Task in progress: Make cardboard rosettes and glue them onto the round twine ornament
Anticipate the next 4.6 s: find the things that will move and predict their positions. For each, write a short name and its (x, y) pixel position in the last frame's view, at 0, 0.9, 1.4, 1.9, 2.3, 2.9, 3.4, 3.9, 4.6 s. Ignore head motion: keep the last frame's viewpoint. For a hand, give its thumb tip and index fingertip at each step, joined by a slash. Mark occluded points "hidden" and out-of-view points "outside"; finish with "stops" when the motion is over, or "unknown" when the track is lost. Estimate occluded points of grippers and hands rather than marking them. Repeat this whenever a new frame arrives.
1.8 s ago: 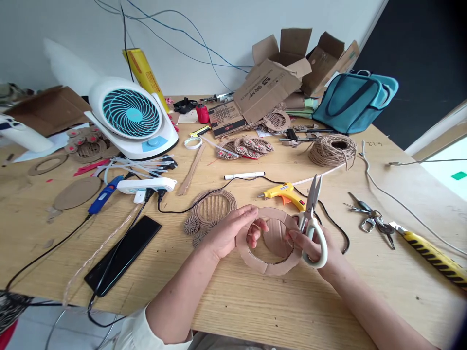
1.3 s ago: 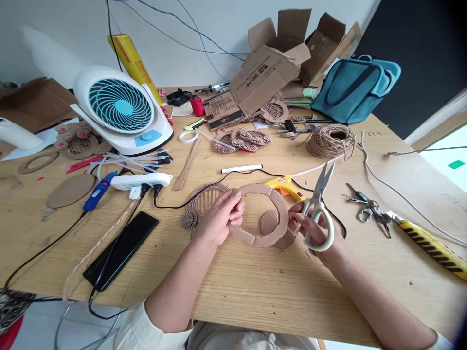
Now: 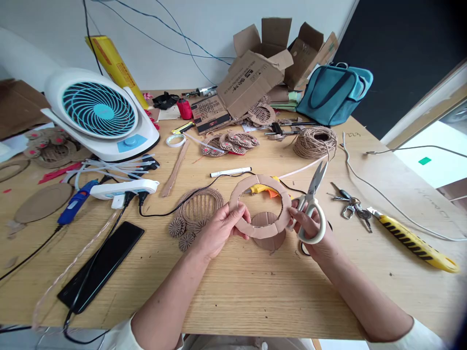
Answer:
cardboard ring: (260, 206) (260, 237) (250, 224) (239, 224) (221, 218) (222, 219) (221, 221) stops
white-handled scissors: (311, 201) (297, 212) (291, 211) (284, 224) (270, 232) (264, 239) (265, 240) stops
left hand: (250, 207)/(249, 218) (254, 214)/(256, 213) (236, 200)/(232, 193) (259, 220)/(249, 223) (242, 211)/(237, 203) (241, 214)/(236, 202) (240, 215)/(236, 203) (241, 215)/(236, 204) (243, 218)/(241, 208)
right hand: (290, 208)/(291, 208) (274, 233)/(282, 226) (271, 228)/(276, 223) (260, 238)/(268, 234) (261, 242)/(260, 246) (255, 249)/(260, 257) (257, 248)/(267, 259) (258, 246)/(270, 259) (261, 247)/(274, 259)

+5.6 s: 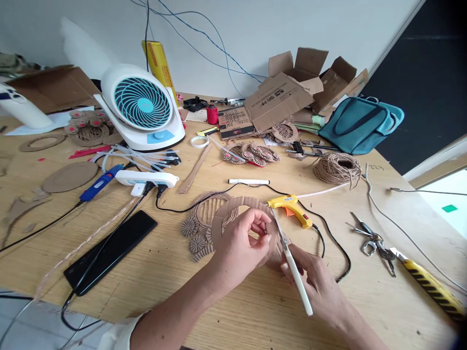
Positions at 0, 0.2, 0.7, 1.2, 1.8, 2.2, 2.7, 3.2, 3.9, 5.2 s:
cardboard ring: (243, 230) (243, 230) (244, 230) (238, 219) (253, 230) (267, 237) (271, 225) (262, 250) (275, 233) (239, 233)
white-handled scissors: (288, 256) (289, 255) (290, 254) (310, 237) (305, 237) (325, 230) (315, 235) (305, 246) (320, 237) (283, 258)
left hand: (264, 236)/(268, 225) (265, 237)/(270, 226) (265, 238)/(270, 227) (258, 222)/(254, 203) (271, 234)/(270, 230) (259, 215)/(255, 200) (259, 206)/(255, 214) (270, 223)/(264, 222) (277, 236)/(273, 230) (262, 222)/(255, 215)
right hand: (279, 264)/(291, 276) (279, 264)/(293, 278) (279, 261)/(290, 276) (290, 249)/(292, 248) (279, 252)/(285, 243) (299, 240)/(301, 237) (290, 245)/(289, 244) (281, 265)/(295, 266) (292, 243)/(299, 244) (270, 266)/(281, 277)

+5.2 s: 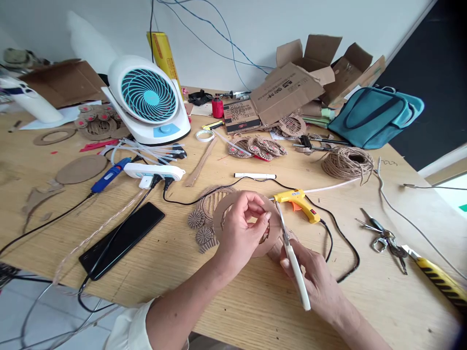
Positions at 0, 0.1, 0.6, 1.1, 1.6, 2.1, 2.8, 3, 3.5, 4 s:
white-handled scissors: (290, 251) (290, 250) (291, 251) (291, 250) (293, 253) (295, 255) (298, 252) (299, 253) (301, 255) (306, 236)
left hand: (270, 214)/(263, 207) (270, 214)/(263, 208) (269, 213)/(260, 206) (272, 213)/(261, 208) (272, 214)/(263, 209) (275, 215)/(263, 209) (277, 220)/(270, 212) (276, 221)/(269, 212) (279, 222)/(269, 212) (281, 220)/(268, 205)
right hand: (278, 258)/(288, 269) (278, 257)/(289, 269) (279, 255)/(287, 266) (283, 258)/(293, 265) (286, 260)/(300, 267) (287, 262)/(302, 272) (290, 259)/(305, 268) (291, 259)/(307, 270) (292, 260)/(310, 273) (282, 249)/(286, 241)

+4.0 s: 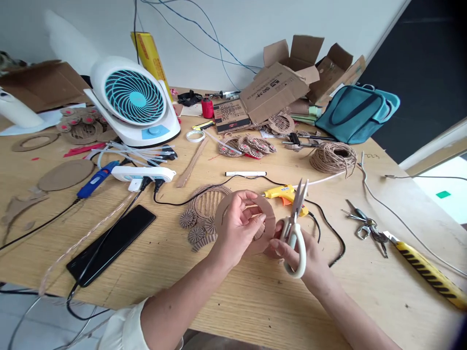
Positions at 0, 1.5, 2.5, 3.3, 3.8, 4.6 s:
cardboard ring: (245, 223) (244, 228) (240, 230) (241, 231) (240, 233) (149, 228)
white-handled scissors: (293, 228) (291, 244) (291, 247) (293, 247) (293, 247) (353, 214)
left hand: (269, 215)/(256, 201) (267, 231)/(272, 233) (265, 236)/(272, 237) (263, 241)/(270, 239) (263, 246)/(274, 242) (190, 236)/(198, 221)
right hand: (270, 242)/(275, 235) (280, 251)/(292, 264) (280, 256)/(293, 265) (280, 259)/(294, 265) (281, 260)/(300, 266) (353, 220)/(361, 227)

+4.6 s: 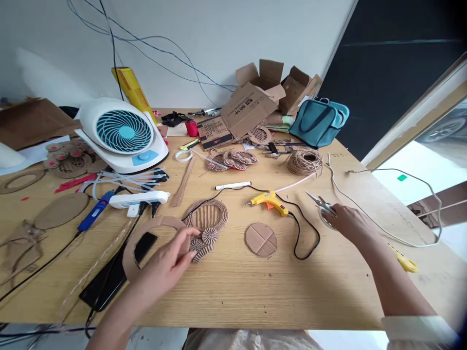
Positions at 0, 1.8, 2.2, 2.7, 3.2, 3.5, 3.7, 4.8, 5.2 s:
cardboard ring: (155, 250) (241, 238) (243, 242) stops
white-handled scissors: (324, 208) (314, 204) stops
white charging cable: (398, 239) (398, 239) (398, 239) (398, 239) (386, 173) (348, 105) (306, 117) (299, 147) (299, 147)
left hand: (191, 250)/(196, 236) (252, 261)/(256, 244) (252, 259)/(251, 240) (251, 259)/(253, 241) (250, 259)/(255, 242) (249, 261)/(255, 241) (253, 263)/(254, 243) (233, 266)/(234, 262) (184, 247)/(187, 246)
right hand: (324, 214)/(331, 218) (355, 182)/(359, 179) (323, 238)/(320, 224) (389, 169)/(407, 166) (374, 175)/(374, 178) (345, 112)/(347, 111) (308, 124)/(310, 124) (300, 269)/(290, 260) (296, 242)/(292, 231)

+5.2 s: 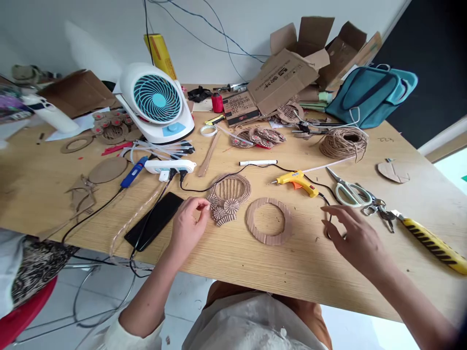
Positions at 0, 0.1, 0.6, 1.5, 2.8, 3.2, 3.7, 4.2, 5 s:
yellow hot glue gun: (298, 181) (298, 181) (295, 179) (293, 175) (294, 175) (300, 173) (306, 168) (310, 169) (310, 171)
tiny cardboard piece: hidden hidden hidden (251, 179) (273, 182) (276, 186) (270, 186) stops
left hand: (209, 209)/(212, 208) (211, 208)/(214, 206) (216, 218)/(217, 210) (255, 182)/(252, 182) (275, 178)/(272, 184) (278, 183)/(278, 189) (272, 186)/(270, 191) stops
right hand: (324, 220)/(320, 210) (319, 206)/(318, 196) (293, 190)/(300, 180) (306, 181)/(308, 173) (292, 187)/(302, 178) (299, 183)/(307, 178) (304, 187)/(316, 169) (307, 190)/(324, 164) (309, 193)/(324, 166)

